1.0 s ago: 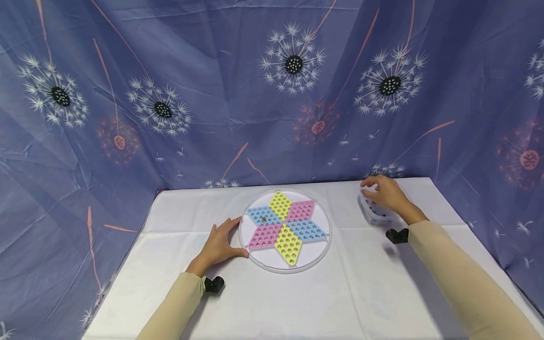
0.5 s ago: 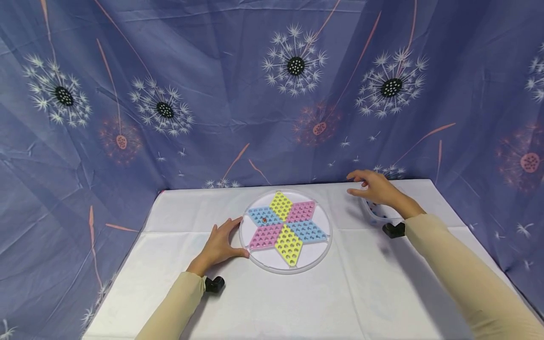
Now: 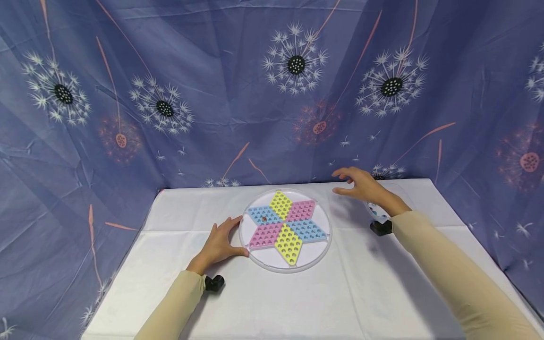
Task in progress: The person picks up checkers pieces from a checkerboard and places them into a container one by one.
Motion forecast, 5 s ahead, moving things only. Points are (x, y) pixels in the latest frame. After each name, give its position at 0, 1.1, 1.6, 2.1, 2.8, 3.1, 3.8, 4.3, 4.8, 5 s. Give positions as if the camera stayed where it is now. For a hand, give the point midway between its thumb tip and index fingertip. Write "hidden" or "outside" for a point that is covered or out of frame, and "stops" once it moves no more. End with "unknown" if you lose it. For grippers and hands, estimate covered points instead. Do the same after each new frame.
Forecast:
small brown glass marble: (264, 219) (264, 219) (264, 219) (264, 219) (265, 219) (267, 214) (271, 202) (281, 198) (310, 188) (323, 184)
right hand: (338, 184) (283, 199) (269, 213) (268, 221) (269, 221) (271, 215) (276, 204) (286, 200) (315, 190) (328, 187)

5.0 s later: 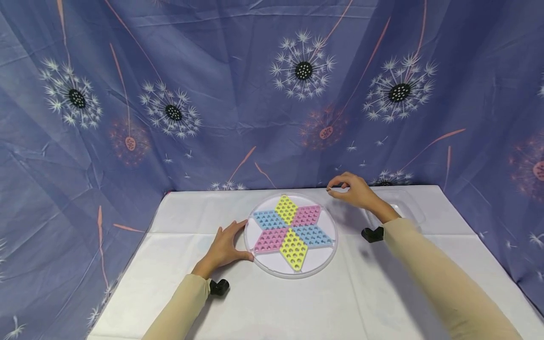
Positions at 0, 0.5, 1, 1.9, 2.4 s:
small brown glass marble: (329, 189) (361, 190) (375, 194) (379, 202) (379, 208)
right hand: (334, 192) (366, 191) (381, 194) (385, 203) (384, 209)

